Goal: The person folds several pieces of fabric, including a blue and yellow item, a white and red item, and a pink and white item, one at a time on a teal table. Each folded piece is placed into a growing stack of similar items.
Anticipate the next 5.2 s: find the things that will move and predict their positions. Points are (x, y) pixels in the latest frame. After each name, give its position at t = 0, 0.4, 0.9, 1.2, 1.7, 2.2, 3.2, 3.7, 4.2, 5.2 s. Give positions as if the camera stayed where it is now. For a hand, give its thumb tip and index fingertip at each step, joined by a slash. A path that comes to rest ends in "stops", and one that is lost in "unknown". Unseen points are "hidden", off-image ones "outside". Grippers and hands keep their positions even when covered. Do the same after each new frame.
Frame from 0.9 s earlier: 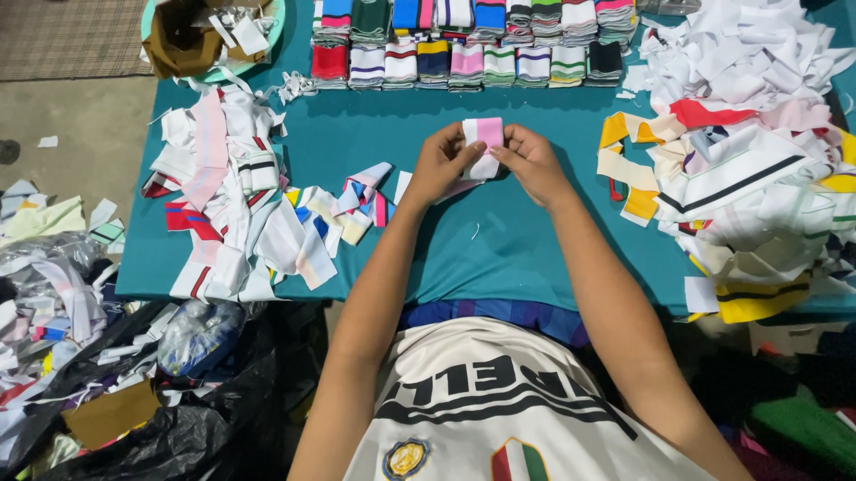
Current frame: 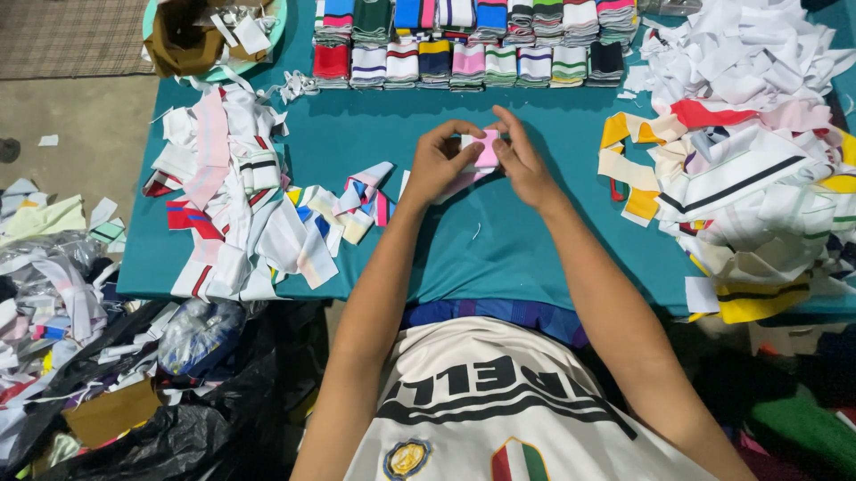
pink and white fabric strip: (480, 152) (485, 147) (559, 93) (510, 124) (492, 151) (495, 148) (494, 156) (489, 144) (488, 158) (493, 134)
left hand: (479, 148)/(481, 133) (488, 144)/(480, 116) (480, 205)/(487, 186) (498, 146)/(492, 117) (486, 137)/(491, 137) (498, 153)/(494, 138) (494, 149)/(489, 124) (497, 149)/(494, 138) (481, 143)/(490, 131) (498, 141)/(501, 133)
right hand: (494, 138)/(495, 110) (492, 144)/(494, 141) (588, 63)/(588, 55) (520, 110)/(523, 108) (496, 142)/(489, 146) (499, 140)/(492, 135) (503, 143)/(496, 141) (496, 144)/(493, 140) (506, 138)/(496, 132) (490, 144)/(496, 128)

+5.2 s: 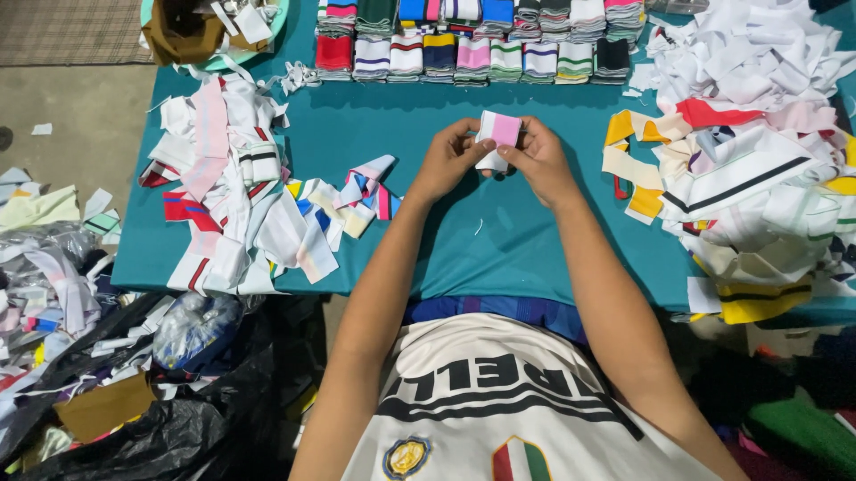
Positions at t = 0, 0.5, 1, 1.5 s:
pink and white fabric strip: (498, 136) (497, 154) (498, 142) (491, 149)
right hand: (494, 146)/(500, 129) (516, 135)/(505, 132) (507, 137)/(505, 133) (501, 146)/(498, 145)

